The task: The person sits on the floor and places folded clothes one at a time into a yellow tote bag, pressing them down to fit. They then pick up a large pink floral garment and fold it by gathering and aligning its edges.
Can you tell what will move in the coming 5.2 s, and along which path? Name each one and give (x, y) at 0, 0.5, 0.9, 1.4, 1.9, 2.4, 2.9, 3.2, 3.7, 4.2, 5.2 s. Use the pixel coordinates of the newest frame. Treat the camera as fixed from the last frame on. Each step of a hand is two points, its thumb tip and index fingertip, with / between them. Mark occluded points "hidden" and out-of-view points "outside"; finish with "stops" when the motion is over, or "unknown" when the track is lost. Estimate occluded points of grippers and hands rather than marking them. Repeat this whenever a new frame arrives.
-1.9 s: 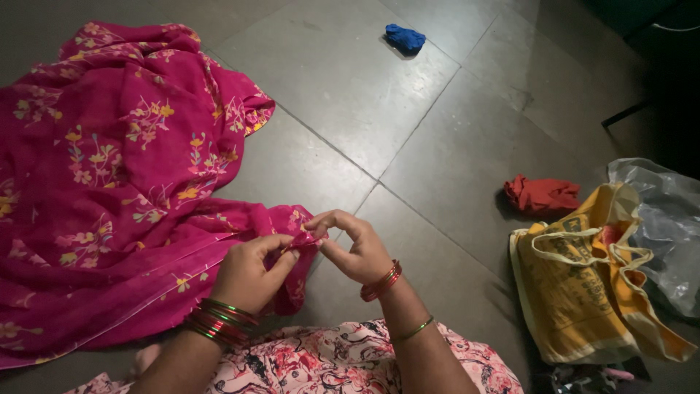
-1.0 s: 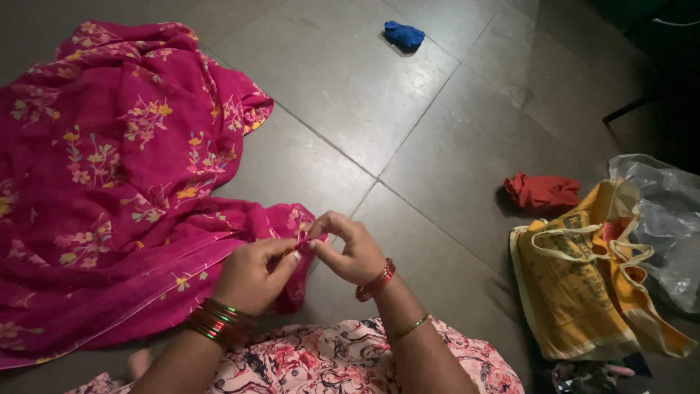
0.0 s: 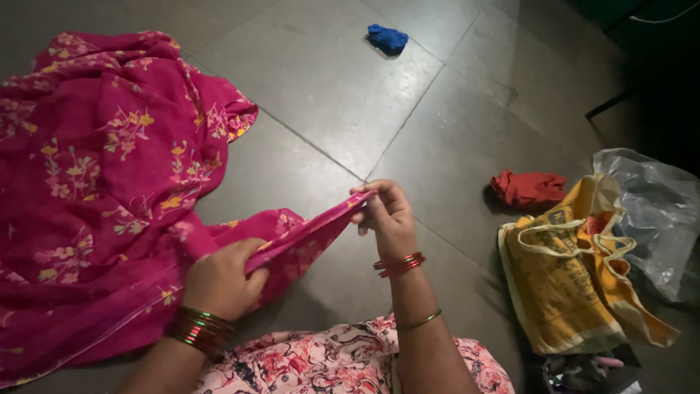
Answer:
pink floral garment: (120, 197) (126, 199) (132, 202) (137, 204) (141, 204) (144, 204) (144, 204) (145, 202) (146, 204) (153, 203) (154, 200)
left hand: (260, 269)/(261, 243) (253, 260)/(250, 235) (257, 266)/(245, 246) (263, 297)/(237, 240) (230, 293)/(232, 247) (248, 282)/(242, 272) (211, 262)/(211, 254) (189, 252)/(192, 250) (208, 302)/(205, 292) (265, 271)/(258, 242) (205, 247)/(209, 237)
right hand: (372, 194)/(368, 190) (385, 190)/(386, 184) (420, 185)/(422, 180) (431, 186)/(435, 181) (456, 191)/(462, 187) (454, 192)/(460, 188) (455, 191)/(461, 187) (455, 191)/(462, 188) (454, 183)/(460, 178) (451, 176)/(456, 170) (487, 186)/(493, 183)

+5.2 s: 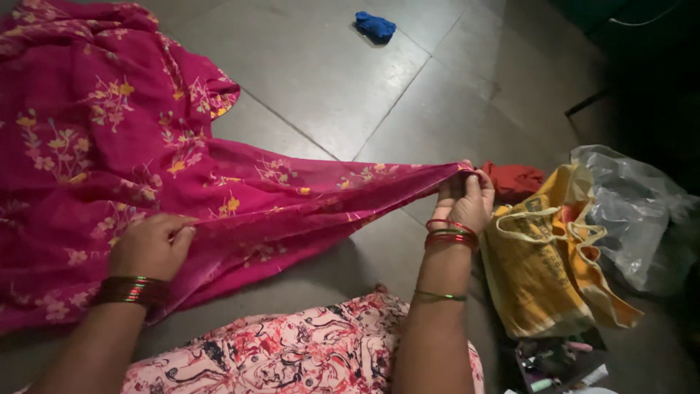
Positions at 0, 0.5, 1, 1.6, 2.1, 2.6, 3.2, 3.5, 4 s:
pink floral garment: (133, 177) (137, 180) (138, 179) (137, 180) (137, 185) (151, 180) (163, 180) (160, 180) (166, 178)
left hand: (188, 228)/(192, 219) (213, 272)/(218, 260) (203, 254)/(206, 239) (180, 254)/(192, 253) (253, 246)/(249, 229) (347, 208)/(346, 190) (313, 212)/(319, 196) (299, 216)/(310, 200) (302, 240)/(306, 231)
right hand: (474, 175)/(480, 172) (477, 179)/(482, 175) (475, 180)/(480, 177) (466, 176)/(471, 172) (425, 159)/(426, 153) (399, 167)/(398, 158) (481, 150)/(481, 146) (487, 153)/(487, 150) (482, 149)/(483, 145)

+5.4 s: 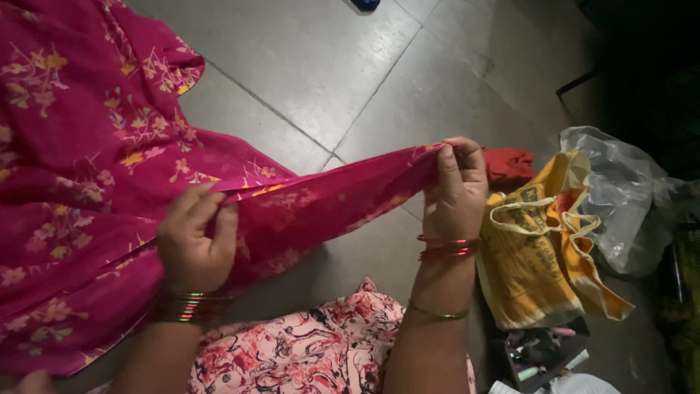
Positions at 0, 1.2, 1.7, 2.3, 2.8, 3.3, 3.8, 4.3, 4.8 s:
pink floral garment: (122, 181) (132, 182) (130, 180) (133, 168) (135, 166) (152, 159) (91, 178) (62, 166) outside
left hand: (228, 206)/(226, 190) (240, 220)/(236, 210) (254, 222)/(234, 206) (203, 212)/(196, 205) (230, 203)/(205, 181) (87, 165)/(75, 137) outside (53, 221)/(69, 171) (220, 259)/(222, 232)
right hand: (450, 149)/(451, 144) (463, 143)/(465, 140) (472, 147)/(472, 141) (463, 143)/(468, 140) (482, 146)/(483, 142) (520, 149)/(521, 143) (516, 164)/(515, 160) (447, 155)/(446, 151) (234, 271)/(212, 225)

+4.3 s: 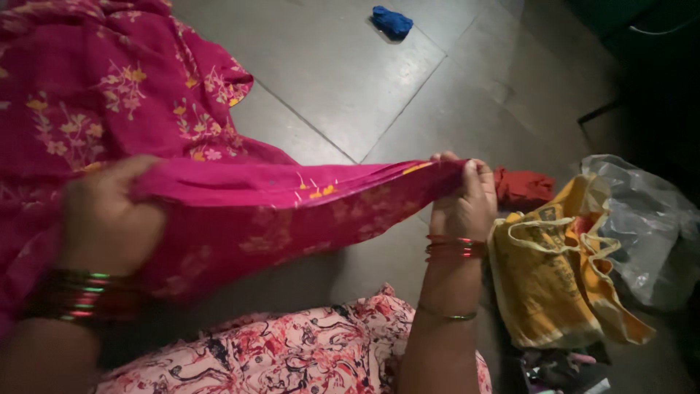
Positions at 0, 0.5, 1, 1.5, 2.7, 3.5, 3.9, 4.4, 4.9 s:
pink floral garment: (164, 153) (112, 165) (138, 173) (157, 181) (210, 174) (188, 150) (163, 153) (157, 147) (147, 165)
left hand: (149, 197)/(163, 158) (276, 238)/(278, 215) (263, 281)/(272, 267) (263, 268)/(282, 252) (274, 204)/(289, 192) (202, 203)/(222, 170) (216, 200)/(229, 170) (196, 198)/(209, 168) (261, 202)/(263, 180)
right hand: (470, 163)/(469, 160) (283, 250)/(268, 210) (341, 239)/(337, 219) (554, 172)/(540, 166) (624, 206)/(607, 195) (559, 183)/(545, 174) (552, 190)/(539, 182) (556, 197)/(544, 186) (292, 228)/(299, 166)

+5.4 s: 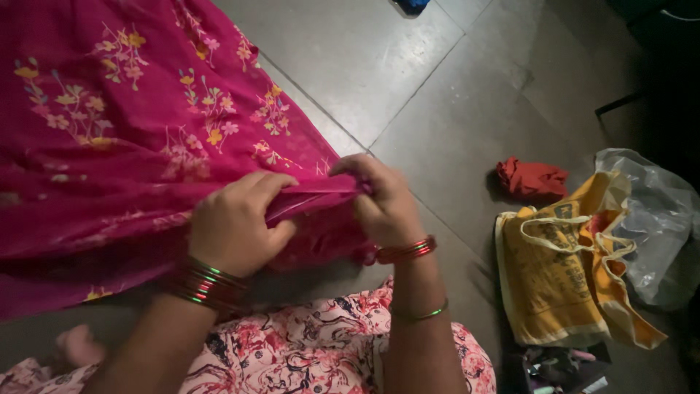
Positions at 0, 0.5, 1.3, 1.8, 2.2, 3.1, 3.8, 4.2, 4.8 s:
pink floral garment: (148, 148) (162, 138) (170, 144) (166, 130) (173, 153) (201, 117) (201, 143) (203, 154) (206, 149)
left hand: (290, 217)/(290, 181) (233, 188)/(231, 161) (232, 184)/(227, 174) (236, 166)/(226, 135) (271, 199)/(268, 183) (229, 152)/(230, 155) (275, 198)/(272, 190) (283, 202)/(275, 194) (150, 136)/(169, 128)
right hand: (365, 193)/(339, 171) (416, 174)/(399, 154) (417, 157)/(411, 148) (412, 177)/(398, 160) (418, 163)/(409, 154) (424, 174)/(419, 162) (451, 155)/(447, 146) (455, 153)/(451, 145) (418, 203)/(411, 190)

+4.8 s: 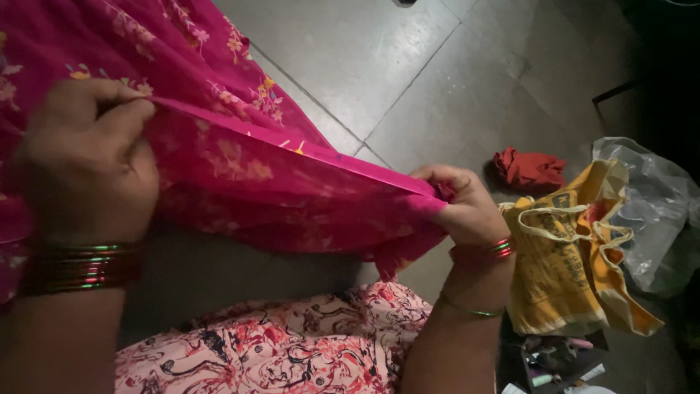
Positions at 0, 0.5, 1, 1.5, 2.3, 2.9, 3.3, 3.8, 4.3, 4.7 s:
pink floral garment: (186, 142) (203, 144) (170, 135) (212, 143) (183, 132) (179, 140) (188, 134) (189, 150) stops
left hand: (125, 128)/(145, 119) (161, 129)/(178, 117) (338, 210)/(313, 160) (173, 140)/(193, 128) (61, 103)/(69, 103) (120, 139)/(112, 90) (149, 190)/(168, 156) (239, 224)/(256, 211) (264, 248)/(269, 225) (353, 187)/(366, 155)
right hand: (413, 199)/(406, 185) (436, 153)/(421, 153) (356, 194)/(357, 185) (406, 183)/(401, 175) (440, 179)/(433, 161) (461, 170)/(455, 153) (481, 150)/(482, 143) (501, 159)/(503, 154) (495, 158)/(498, 154) (496, 152)/(501, 145)

